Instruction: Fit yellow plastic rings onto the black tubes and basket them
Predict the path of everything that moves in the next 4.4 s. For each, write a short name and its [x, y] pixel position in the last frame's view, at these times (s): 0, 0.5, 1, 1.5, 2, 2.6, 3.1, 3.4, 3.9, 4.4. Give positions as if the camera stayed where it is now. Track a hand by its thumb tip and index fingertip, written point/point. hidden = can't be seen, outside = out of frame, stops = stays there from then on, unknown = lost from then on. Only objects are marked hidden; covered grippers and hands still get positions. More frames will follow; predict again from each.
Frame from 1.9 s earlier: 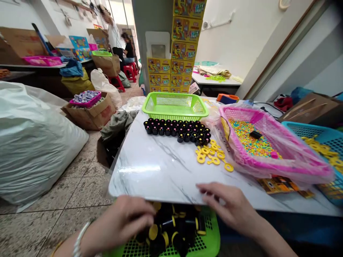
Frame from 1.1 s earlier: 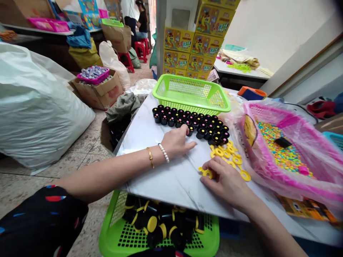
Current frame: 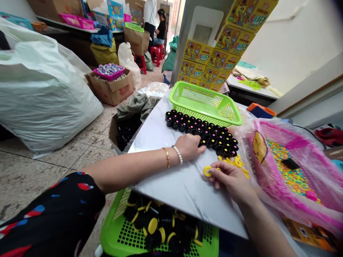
black tube: [202, 142] [197, 165] [201, 171] [199, 165] [202, 170] [196, 168] [192, 197] hidden hidden hidden
yellow plastic ring with tab: [208, 171] [203, 165] [203, 162] [203, 164] [206, 167] [202, 167] [199, 197] hidden hidden hidden
black tube: [211, 143] [211, 143] [211, 143] [211, 143] [211, 143] [211, 143] [211, 143] [211, 143] [212, 140] [203, 154]
left hand: [205, 149]/[197, 146] [205, 173]/[199, 168] [208, 164]/[207, 168] [208, 174]/[205, 162] [204, 174]/[208, 166] [200, 174]/[204, 172] [192, 207]/[195, 199] [174, 250]/[184, 234] [218, 147]/[213, 136] [206, 160]/[205, 153]
right hand: [209, 168]/[211, 170] [204, 163]/[205, 164] [203, 162]/[204, 164] [206, 161]/[207, 163] [204, 167]/[204, 164] [204, 167]/[205, 165] [215, 176]/[211, 172] [231, 164]/[231, 164] [223, 171]/[223, 163] [230, 162]/[229, 163]

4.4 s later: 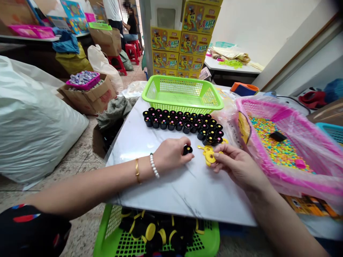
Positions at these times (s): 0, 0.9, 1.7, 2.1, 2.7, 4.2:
black tube: [188, 150] [183, 158] [185, 159] [185, 163] [184, 160] hidden
yellow plastic ring with tab: [211, 157] [186, 159] [187, 158] [188, 159] [188, 159] hidden
left hand: [192, 156]/[189, 148] [191, 167]/[185, 162] [192, 166]/[185, 161] [191, 157]/[187, 162] [193, 169]/[191, 158] [206, 146]/[208, 143]
right hand: [213, 154]/[214, 154] [184, 156]/[189, 156] [186, 155]/[189, 156] [184, 155]/[188, 156] [197, 153]/[194, 154] [206, 161]/[209, 161]

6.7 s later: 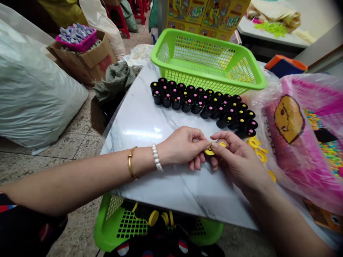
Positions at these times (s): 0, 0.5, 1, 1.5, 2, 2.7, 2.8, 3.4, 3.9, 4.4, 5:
black tube: [207, 153] [204, 149] [202, 156] [198, 155] [200, 198] hidden hidden hidden hidden hidden hidden
yellow plastic ring with tab: [210, 150] [209, 149] [208, 154] [207, 154] [208, 202] hidden hidden hidden hidden hidden hidden
yellow plastic ring with tab: hidden hidden hidden hidden hidden [245, 147] [245, 147] [218, 144] [219, 146] [210, 152] [206, 154]
left hand: [212, 142]/[210, 148] [211, 159]/[213, 150] [208, 162]/[212, 157] [206, 162]/[210, 159] [203, 219]/[217, 208] [204, 160]/[209, 136] [205, 165]/[212, 143] [201, 160]/[204, 149] [205, 166]/[203, 150] [205, 164]/[205, 155] [206, 164]/[202, 161]
right hand: [211, 143]/[212, 138] [228, 144]/[216, 146] [212, 153]/[209, 143] [206, 152]/[207, 151] [241, 134]/[239, 132] [215, 159]/[213, 147] [231, 152]/[227, 140] [220, 151]/[215, 144] [220, 144]/[211, 134] [212, 154]/[209, 147] [207, 153]/[206, 149]

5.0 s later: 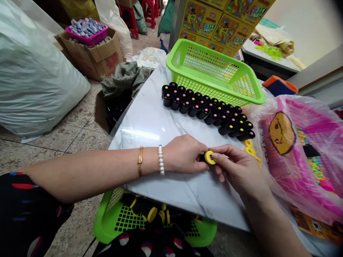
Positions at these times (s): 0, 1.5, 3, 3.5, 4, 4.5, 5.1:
black tube: [203, 157] [210, 161] [186, 216] hidden hidden hidden hidden
yellow plastic ring with tab: [210, 157] [218, 160] [196, 224] hidden hidden hidden hidden
black tube: [225, 129] [225, 129] [225, 129] [225, 129] [221, 127] [211, 145] [210, 147]
yellow plastic ring with tab: hidden hidden [242, 180] [244, 183] [240, 183] [237, 183] [222, 152]
left hand: [208, 166]/[205, 164] [216, 169]/[216, 158] [191, 249]/[208, 219] [227, 138]/[219, 125] [222, 132]/[216, 125] [210, 151]/[207, 145] [216, 157]/[212, 148]
right hand: [211, 156]/[209, 152] [228, 160]/[221, 153] [245, 175]/[243, 171] [237, 177]/[239, 169] unknown

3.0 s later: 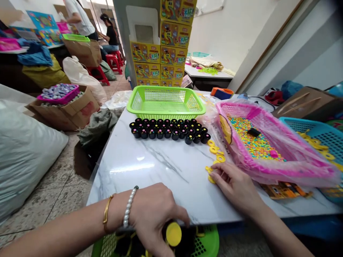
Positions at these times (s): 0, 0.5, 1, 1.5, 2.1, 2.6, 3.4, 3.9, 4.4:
black tube: [189, 138] [189, 138] [186, 140] [180, 157] [180, 160] [178, 160] [181, 163] stops
yellow plastic ring with tab: [212, 178] [215, 179] [213, 181] [212, 182] [186, 161] [182, 159] [182, 159] [184, 163] [184, 162]
left hand: outside/[188, 226] [192, 146]/[184, 138] [187, 143]/[183, 138] [180, 163]/[178, 158] [186, 166]/[183, 160] [186, 169]/[183, 164] [180, 151]/[181, 160] [185, 157]/[183, 158] [189, 168]/[184, 169]

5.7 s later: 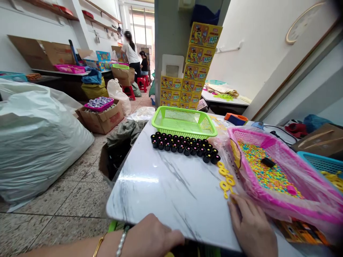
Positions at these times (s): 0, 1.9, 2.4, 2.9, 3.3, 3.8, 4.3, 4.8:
yellow plastic ring with tab: hidden [185, 196] [192, 194] [200, 192] [191, 179] [189, 177] stops
left hand: outside/[179, 247] [184, 181]/[186, 170] [181, 179]/[181, 176] [184, 187]/[186, 176] [183, 185]/[186, 179] [186, 183]/[189, 181] [190, 182]/[191, 180] [192, 180]/[192, 174]
right hand: [231, 205]/[232, 198] [191, 189]/[184, 185] unknown

